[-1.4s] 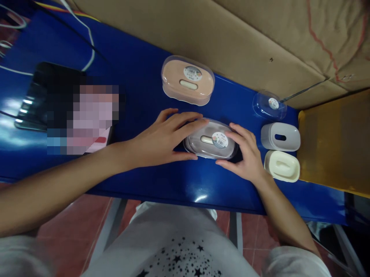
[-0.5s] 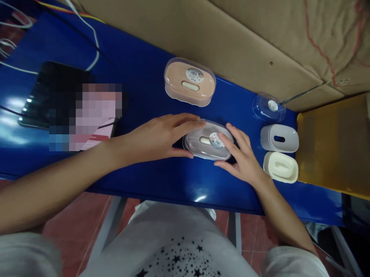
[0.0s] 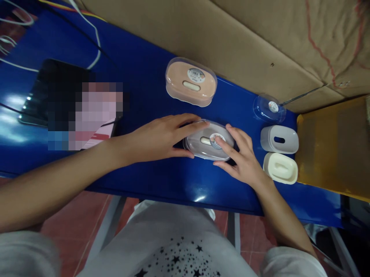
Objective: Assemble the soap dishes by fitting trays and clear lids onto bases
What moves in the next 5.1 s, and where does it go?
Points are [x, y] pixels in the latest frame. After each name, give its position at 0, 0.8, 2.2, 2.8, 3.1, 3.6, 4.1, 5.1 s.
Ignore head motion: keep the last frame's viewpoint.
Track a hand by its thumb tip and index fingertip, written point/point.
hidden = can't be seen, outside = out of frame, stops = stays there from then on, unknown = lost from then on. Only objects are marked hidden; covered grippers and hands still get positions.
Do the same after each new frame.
clear lid with sticker: [209, 139] [209, 139] [211, 140] [207, 125] [202, 114] [193, 100] stops
gray slotted soap tray: [208, 143] [208, 143] [209, 143] [205, 129] [200, 118] [192, 105] stops
cream soap dish base: [206, 142] [205, 141] [206, 142] [201, 128] [197, 117] [192, 105] stops
gray slotted soap tray: [279, 139] [279, 139] [279, 139] [279, 139] [280, 140] [277, 139] [240, 122] [237, 124]
cream soap dish base: [280, 168] [280, 168] [280, 168] [280, 168] [280, 168] [277, 168] [234, 157] [213, 155]
clear lid with sticker: [191, 79] [191, 79] [191, 79] [191, 79] [191, 79] [192, 65] stops
peach slotted soap tray: [191, 85] [191, 85] [191, 85] [191, 85] [191, 85] [191, 71] stops
cream soap dish base: [191, 86] [191, 86] [191, 86] [191, 86] [191, 86] [191, 73] stops
left hand: [193, 154]/[209, 125] [193, 153]/[207, 125] [193, 154]/[208, 127] [189, 138]/[203, 112] [183, 126]/[192, 100] [184, 121]/[192, 99] [193, 150]/[211, 143] [197, 161]/[215, 141]
right hand: [214, 163]/[217, 138] [213, 162]/[213, 139] [215, 164]/[226, 127] [242, 141]/[247, 120] [289, 134]/[287, 143] [265, 149]/[268, 143] [246, 153]/[241, 134] [236, 142]/[250, 118]

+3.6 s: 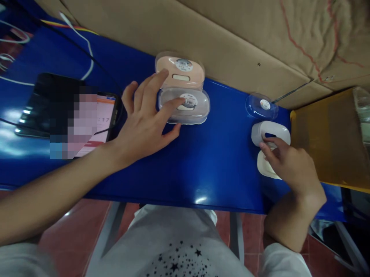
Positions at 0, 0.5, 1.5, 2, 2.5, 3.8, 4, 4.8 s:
clear lid with sticker: [262, 106] [262, 106] [262, 106] [262, 106] [262, 106] [231, 129] [212, 140] [208, 145]
gray slotted soap tray: [271, 135] [232, 121] [230, 124] [213, 141] [208, 143] [208, 144] stops
cream soap dish base: [272, 164] [228, 156] [208, 155] [201, 151] [208, 144] [208, 145] [208, 143] [205, 145]
left hand: [177, 123]/[183, 102] [188, 152]/[205, 144] [193, 163]/[209, 142] [194, 156]/[205, 121] [192, 160]/[205, 134] [193, 157]/[208, 125] [193, 156]/[208, 122] [192, 157]/[207, 133]
right hand: [260, 147]/[263, 140] [240, 151]/[234, 133] [230, 142]/[243, 117] [219, 161]/[224, 132] [216, 162]/[216, 136] [233, 150]/[242, 125] [221, 160]/[225, 134] [216, 164]/[215, 140]

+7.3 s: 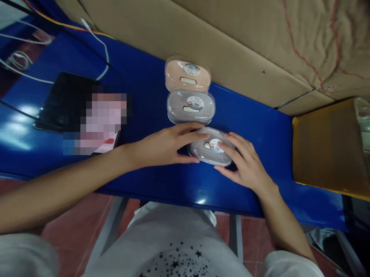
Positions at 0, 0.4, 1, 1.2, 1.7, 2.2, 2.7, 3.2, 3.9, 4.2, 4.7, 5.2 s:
clear lid with sticker: [191, 105] [191, 105] [191, 105] [191, 105] [194, 105] [210, 146] [223, 128] [227, 123] [244, 106] stops
gray slotted soap tray: [190, 109] [190, 109] [190, 109] [190, 109] [193, 111] [208, 149] [208, 150] [209, 149] [209, 149] [212, 146] [221, 136] [225, 130]
cream soap dish base: [190, 109] [190, 109] [190, 109] [190, 109] [192, 110] [205, 147] [207, 149] [209, 148] [208, 149] [208, 159] [208, 153] [210, 159]
clear lid with sticker: [211, 146] [211, 146] [211, 146] [213, 146] [263, 133] [273, 135] stops
gray slotted soap tray: [210, 148] [210, 148] [210, 148] [211, 148] [261, 136] [271, 138] stops
cream soap dish base: [208, 145] [208, 146] [207, 146] [209, 146] [261, 136] [269, 138] stops
left hand: [197, 159]/[208, 138] [198, 158]/[209, 137] [197, 158]/[208, 137] [197, 158]/[209, 136] [190, 129]/[194, 104] [195, 157]/[210, 137] [193, 158]/[209, 133] [192, 157]/[202, 147] [195, 160]/[204, 140] [195, 161]/[208, 136] [195, 155]/[206, 130] [192, 160]/[190, 161]
right hand: [217, 167]/[218, 142] [216, 167]/[218, 143] [216, 168]/[218, 143] [217, 167]/[219, 142] [261, 148]/[269, 130] [217, 165]/[220, 138] [226, 148]/[231, 125] [234, 141]/[234, 124] [212, 167]/[208, 148] [215, 165]/[212, 149] [221, 151]/[222, 139] [224, 146]/[223, 132]

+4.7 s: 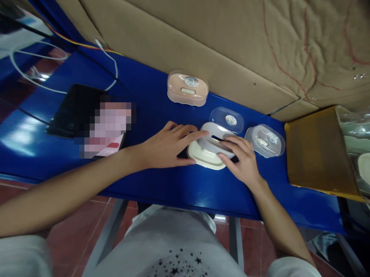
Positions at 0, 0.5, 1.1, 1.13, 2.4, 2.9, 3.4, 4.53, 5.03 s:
gray slotted soap tray: [218, 139] [221, 134] [229, 129] stops
cream soap dish base: [206, 155] [209, 160] [212, 157] [213, 157] [221, 154] [229, 158] stops
clear lid with sticker: [188, 86] [188, 86] [188, 86] [188, 86] [189, 123] [178, 99] [180, 113] [203, 96] [203, 96]
peach slotted soap tray: [188, 90] [188, 90] [188, 90] [188, 90] [188, 128] [186, 131] [179, 159] [185, 146] [186, 126]
cream soap dish base: [188, 91] [188, 91] [188, 91] [188, 91] [186, 128] [186, 131] [179, 159] [181, 166] [183, 160]
left hand: [194, 159]/[205, 135] [192, 163]/[190, 164] [195, 156]/[197, 155] [195, 156]/[197, 154] [194, 140]/[199, 116] [188, 114]/[183, 87] [188, 127]/[188, 104] [194, 158]/[195, 146] [187, 137]/[194, 124]
right hand: [219, 154]/[219, 143] [221, 149]/[220, 137] [212, 160]/[209, 147] [213, 159]/[210, 146] [221, 158]/[215, 153] [200, 158]/[194, 140] [190, 179]/[185, 173] [195, 174]/[184, 170] [195, 173]/[184, 170]

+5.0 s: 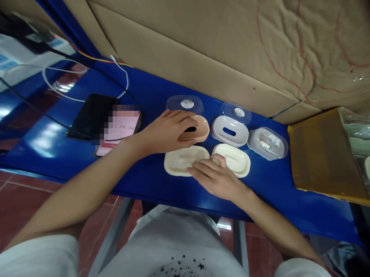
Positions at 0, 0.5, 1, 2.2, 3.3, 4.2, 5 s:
peach slotted soap tray: [190, 129] [189, 125] [200, 122] [196, 120] [192, 134] [191, 150] [192, 149]
cream soap dish base: [186, 162] [186, 160] [188, 162] [187, 155] [187, 155] [192, 153] [194, 152]
left hand: [190, 140]/[197, 128] [193, 135]/[195, 117] [205, 133]/[211, 115] [192, 132]/[196, 110] [186, 148]/[186, 131] [180, 162]/[188, 146] [186, 154]/[192, 135]
right hand: [198, 174]/[187, 171] [197, 174]/[186, 170] [203, 170]/[198, 159] [226, 158]/[227, 135] [212, 164]/[208, 147] [209, 164]/[198, 160] [207, 165]/[199, 159]

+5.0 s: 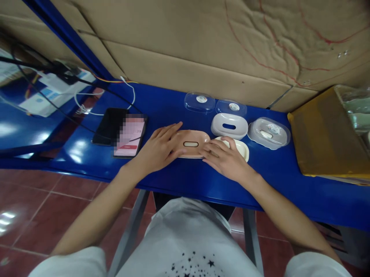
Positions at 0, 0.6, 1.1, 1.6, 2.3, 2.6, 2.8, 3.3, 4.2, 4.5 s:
cream soap dish base: [232, 150] [232, 150] [232, 150] [232, 150] [232, 150] [232, 150] [232, 150] [232, 150] [225, 152] [215, 151]
clear lid with sticker: [199, 102] [198, 107] [195, 114] [191, 141] [192, 143] [193, 143] [192, 142] [192, 141] [184, 111] [184, 111]
peach slotted soap tray: [191, 144] [190, 145] [191, 145] [191, 144] [192, 146] [192, 146] [192, 145] [191, 145] [183, 114] [183, 114]
cream soap dish base: [191, 145] [191, 146] [191, 145] [191, 145] [192, 146] [192, 146] [192, 146] [192, 144] [184, 114] [184, 114]
left hand: [185, 148]/[190, 131] [197, 119]/[201, 102] [194, 124]/[193, 110] [185, 152]/[190, 135] [187, 156]/[193, 136] [187, 156]/[194, 136] [187, 156]/[196, 137] [187, 156]/[197, 140] [216, 160]/[218, 151] [206, 158]/[211, 143]
right hand: [206, 158]/[199, 153] [212, 153]/[202, 144] [213, 151]/[207, 136] [208, 154]/[201, 141] [208, 155]/[197, 143] [209, 154]/[197, 144] [208, 154]/[200, 145] [210, 153]/[197, 146] [233, 139]/[229, 134] [230, 139]/[230, 126]

